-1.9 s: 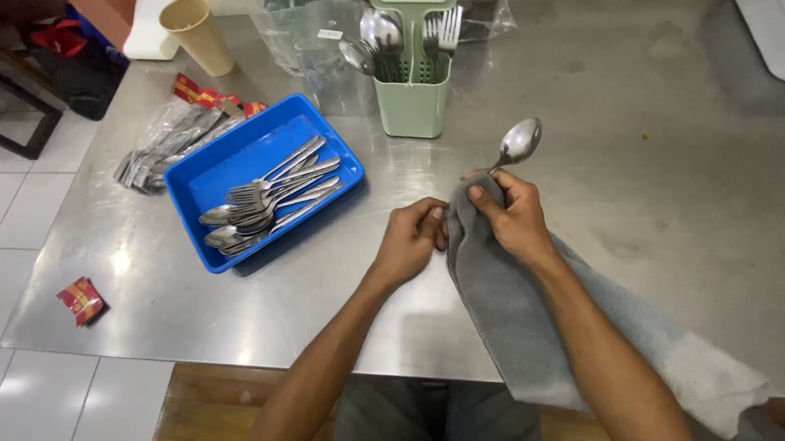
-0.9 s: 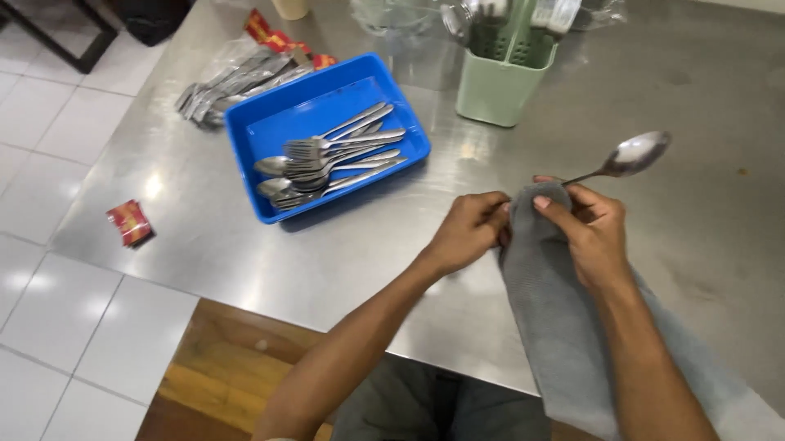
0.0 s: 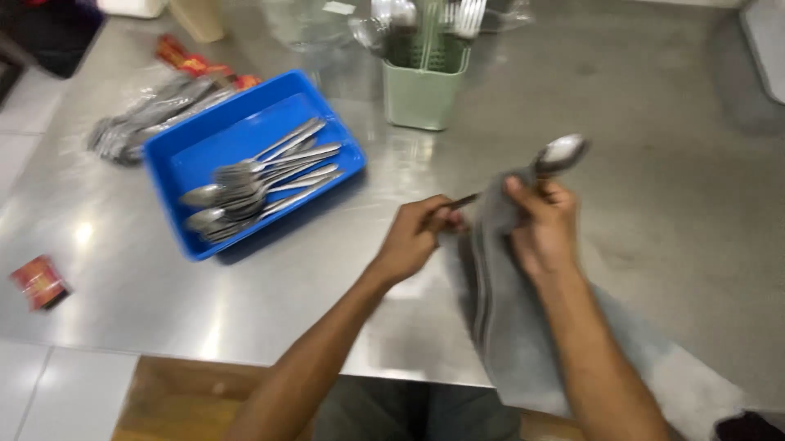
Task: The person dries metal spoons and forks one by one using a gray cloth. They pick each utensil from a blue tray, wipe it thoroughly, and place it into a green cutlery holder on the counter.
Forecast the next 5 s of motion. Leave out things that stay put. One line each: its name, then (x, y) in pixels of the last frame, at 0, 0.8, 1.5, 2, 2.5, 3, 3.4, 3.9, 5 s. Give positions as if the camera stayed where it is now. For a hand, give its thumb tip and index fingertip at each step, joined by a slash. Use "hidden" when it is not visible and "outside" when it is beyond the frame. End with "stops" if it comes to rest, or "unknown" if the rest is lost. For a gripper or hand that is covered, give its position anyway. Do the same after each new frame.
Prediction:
metal spoon: (515, 179) (507, 178) (502, 174) (524, 173) (527, 193) (517, 178) (499, 177) (412, 192) (448, 205)
gray cloth: (558, 325) (552, 323) (558, 325) (562, 319) (541, 323) (566, 325) (552, 321) (555, 330) (559, 324)
left hand: (448, 211)/(464, 220) (449, 208)/(473, 218) (437, 204)/(454, 220) (447, 195)/(456, 188) (443, 205)/(450, 203) (463, 208)/(461, 194) (441, 197)/(455, 188) (398, 173)/(410, 177) (441, 213)/(451, 200)
right hand: (506, 179)/(513, 180) (445, 200)/(464, 194) (477, 187)/(490, 184) (482, 188)/(497, 185) (455, 205)/(466, 195) (503, 182)/(518, 176) (469, 194)/(477, 192) (424, 243)/(424, 234) (460, 195)/(458, 187)

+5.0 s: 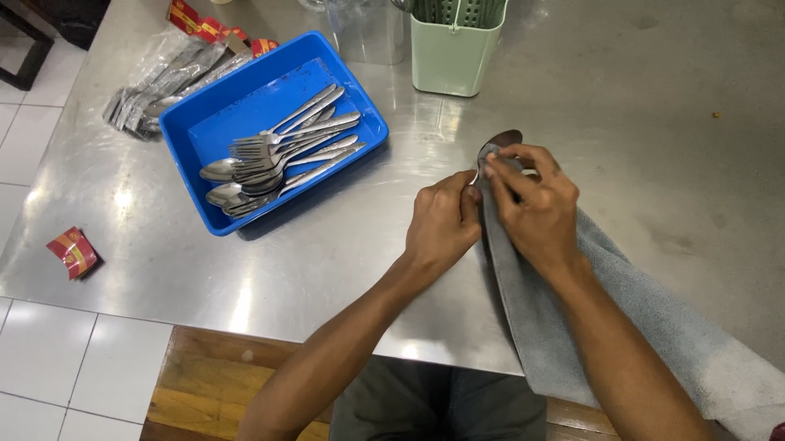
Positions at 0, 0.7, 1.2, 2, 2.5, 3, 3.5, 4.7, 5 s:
metal spoon: (475, 179) (476, 185) (464, 179) (484, 183) (474, 178) (471, 170) (478, 179) (463, 163) (479, 175)
gray cloth: (595, 312) (603, 315) (615, 316) (605, 317) (602, 311) (622, 311) (616, 311) (619, 315) (605, 315)
left hand: (468, 188)/(478, 173) (466, 193)/(475, 179) (473, 181)/(475, 177) (477, 186)/(491, 199) (465, 182)/(475, 196) (456, 175)/(475, 186) (470, 187)/(485, 184) (459, 168)/(469, 164) (467, 177)/(478, 171)
right hand: (489, 168)/(488, 159) (516, 150)/(513, 150) (555, 137)/(559, 123) (522, 156)/(536, 143) (506, 163)/(495, 148) (539, 138)/(536, 124) (522, 144)/(519, 142) (553, 139)/(558, 130) (513, 152)/(511, 142)

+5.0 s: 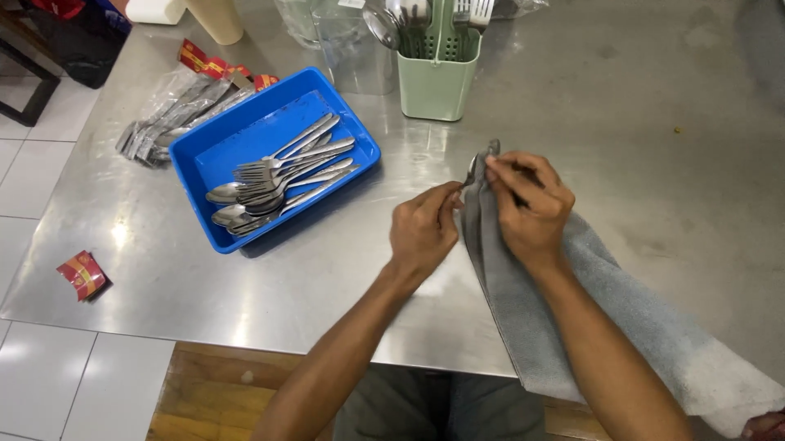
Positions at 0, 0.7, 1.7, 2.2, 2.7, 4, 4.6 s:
metal spoon: (462, 190) (452, 182) (549, 136) outside (405, 25) hidden hidden
gray cloth: (583, 312) (570, 282) stops
left hand: (451, 192)/(461, 186) (445, 186)/(453, 182) (433, 178)/(430, 147) (436, 189)/(444, 164) (446, 195)/(453, 168) (442, 198)/(452, 176) (490, 215)/(487, 219)
right hand: (490, 167)/(487, 158) (513, 155)/(525, 130) (568, 107)/(598, 88) outside (385, 29)/outside outside (269, 170)/(275, 165)

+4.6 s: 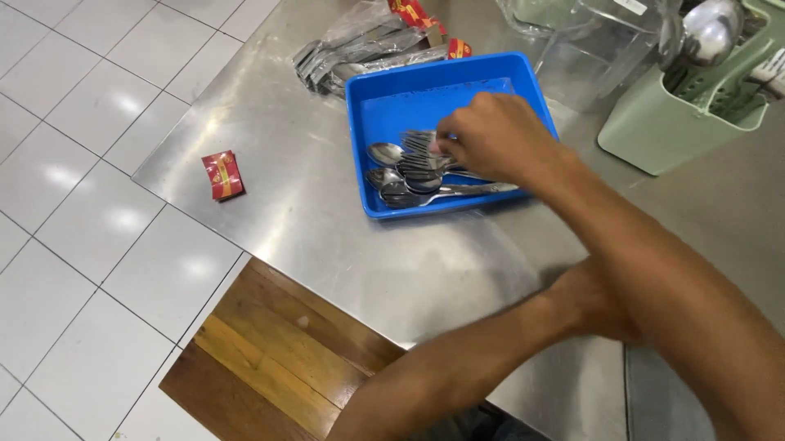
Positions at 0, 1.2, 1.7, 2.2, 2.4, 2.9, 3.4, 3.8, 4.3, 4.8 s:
metal fork: hidden hidden hidden (452, 133) (454, 137) (451, 136) (461, 112) (583, 113) (698, 259) (640, 212)
right hand: (442, 148)/(448, 145) (398, 137)/(402, 128) (375, 150)/(379, 147) (393, 102)/(408, 115) (431, 153)/(430, 127) (427, 147)/(433, 141) (431, 126)/(435, 117) (581, 71)/(592, 64) (782, 260)/(739, 245) (698, 265)/(716, 250)

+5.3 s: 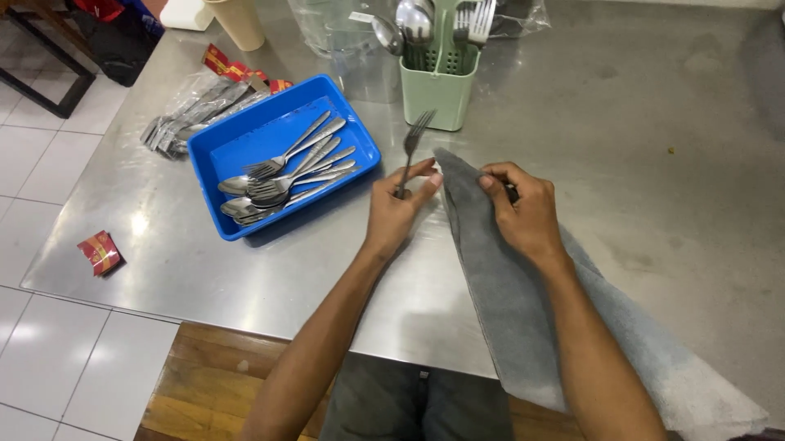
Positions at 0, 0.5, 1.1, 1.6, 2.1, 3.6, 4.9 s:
metal fork: (407, 165) (402, 169) (401, 177) (404, 172) (407, 170) (455, 194) (443, 192)
gray cloth: (564, 312) (576, 314) (564, 319) (568, 329) (564, 330) (571, 336) (573, 325)
left hand: (443, 179)/(435, 162) (443, 180)/(437, 179) (449, 184)/(447, 167) (439, 186)/(444, 168) (446, 191)/(441, 168) (445, 206)/(461, 210) (443, 191)/(453, 194)
right hand: (482, 176)/(479, 175) (455, 190)/(464, 185) (449, 187)/(447, 173) (467, 184)/(460, 178) (450, 193)/(453, 167) (484, 169)/(498, 178) (518, 156)/(533, 163)

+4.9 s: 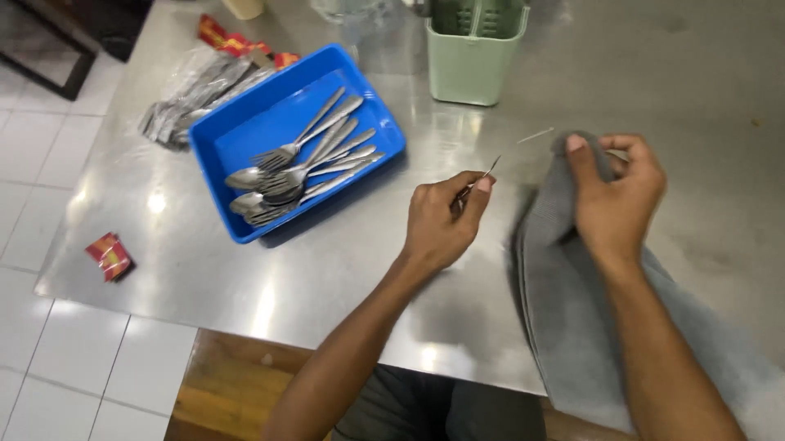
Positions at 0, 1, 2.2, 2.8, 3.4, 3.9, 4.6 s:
gray cloth: (613, 312) (618, 320) (628, 316) (624, 316) (631, 317) (641, 318) (647, 324)
right hand: (573, 133)/(591, 141) (525, 156)/(538, 138) (537, 143)/(544, 131) (521, 155)/(528, 143) (505, 173)/(498, 168) (520, 162)/(512, 155) (517, 166)/(506, 166)

